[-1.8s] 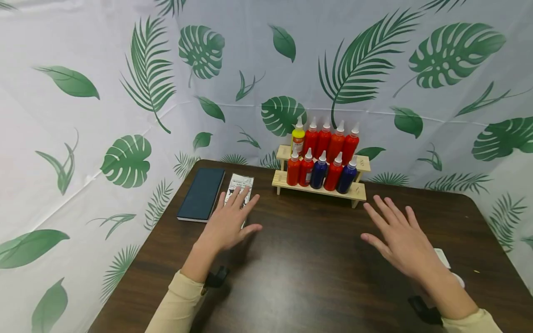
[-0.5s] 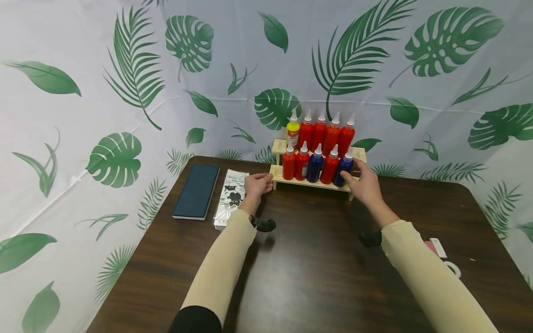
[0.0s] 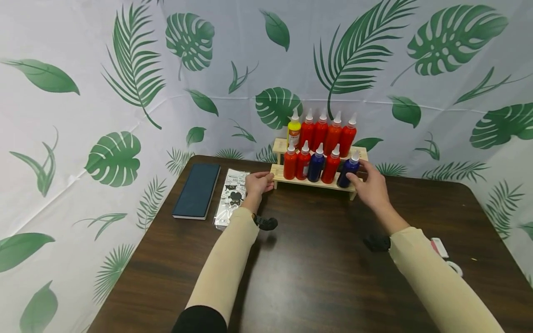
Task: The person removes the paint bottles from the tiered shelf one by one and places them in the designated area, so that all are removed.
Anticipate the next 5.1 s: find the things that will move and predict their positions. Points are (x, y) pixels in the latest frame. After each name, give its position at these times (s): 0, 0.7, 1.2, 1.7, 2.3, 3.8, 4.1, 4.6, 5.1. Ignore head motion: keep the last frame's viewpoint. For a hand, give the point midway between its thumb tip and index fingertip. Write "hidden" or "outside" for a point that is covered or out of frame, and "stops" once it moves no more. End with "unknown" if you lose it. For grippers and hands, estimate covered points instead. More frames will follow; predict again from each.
blue paint bottle: (349, 171) (370, 205) (366, 207) stops
red paint bottle: (331, 166) (331, 166) (331, 166) (331, 166) (331, 166) (344, 156) (380, 158) (401, 207) (380, 221)
right hand: (355, 166) (376, 201) (374, 204) (375, 201) (351, 160) (347, 152) (381, 152) (406, 203) (384, 219)

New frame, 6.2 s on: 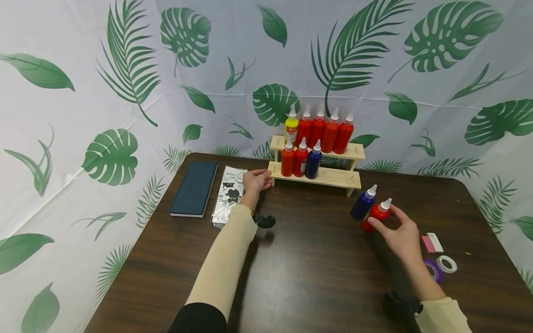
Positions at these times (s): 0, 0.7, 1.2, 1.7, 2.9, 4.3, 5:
blue paint bottle: (313, 163) (313, 163) (313, 163) (314, 163) (375, 233) (386, 234) (386, 229)
right hand: (383, 209) (343, 160) (318, 158) (319, 159) (379, 231) (404, 220) (335, 174)

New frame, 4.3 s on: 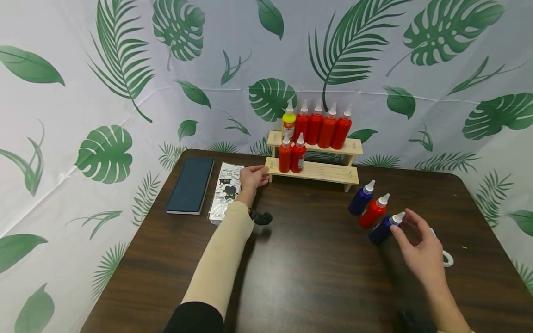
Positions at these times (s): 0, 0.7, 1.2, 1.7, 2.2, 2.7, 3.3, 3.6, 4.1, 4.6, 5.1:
red paint bottle: (297, 156) (297, 156) (297, 156) (298, 156) (309, 170) (357, 229) (392, 251) (396, 248) stops
right hand: (402, 216) (333, 170) (307, 153) (303, 152) (314, 168) (363, 229) (400, 250) (401, 248) (405, 246) (415, 225) (314, 176)

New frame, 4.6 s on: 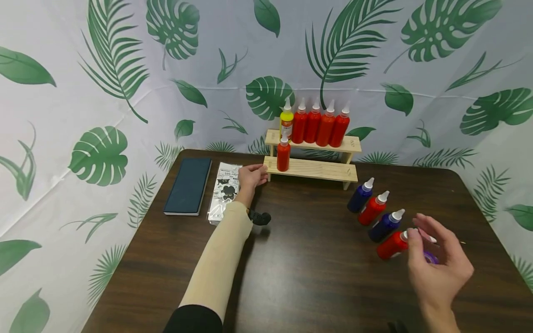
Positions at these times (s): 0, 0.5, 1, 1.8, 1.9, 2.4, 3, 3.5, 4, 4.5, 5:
orange-red paint bottle: (283, 155) (283, 155) (283, 156) (286, 160) (291, 163) (337, 198) (344, 201) stops
right hand: (415, 222) (313, 175) (289, 153) (291, 154) (297, 157) (342, 193) (349, 199) (349, 200) (359, 176) (347, 129) (346, 120)

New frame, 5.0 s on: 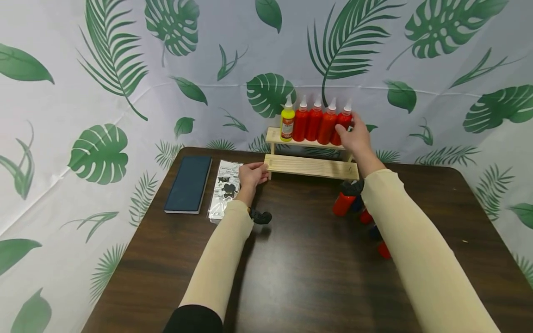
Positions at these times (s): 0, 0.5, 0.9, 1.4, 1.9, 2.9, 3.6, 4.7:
red paint bottle: (342, 126) (346, 127) (356, 137) (359, 189) (355, 213) stops
right hand: (348, 118) (354, 118) (367, 124) (370, 180) (363, 209) (365, 208) (378, 177) (332, 115)

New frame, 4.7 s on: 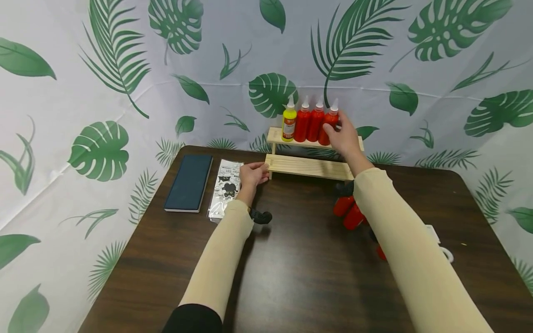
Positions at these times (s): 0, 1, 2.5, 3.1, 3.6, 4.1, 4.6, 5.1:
orange-red paint bottle: (329, 127) (359, 159) (368, 228) (361, 232) stops
red paint bottle: (316, 124) (316, 124) (316, 124) (316, 124) (316, 124) (316, 124) (315, 125) (328, 125)
right hand: (333, 116) (372, 146) (376, 226) (385, 200) (338, 135) (324, 117) (321, 119) (336, 118)

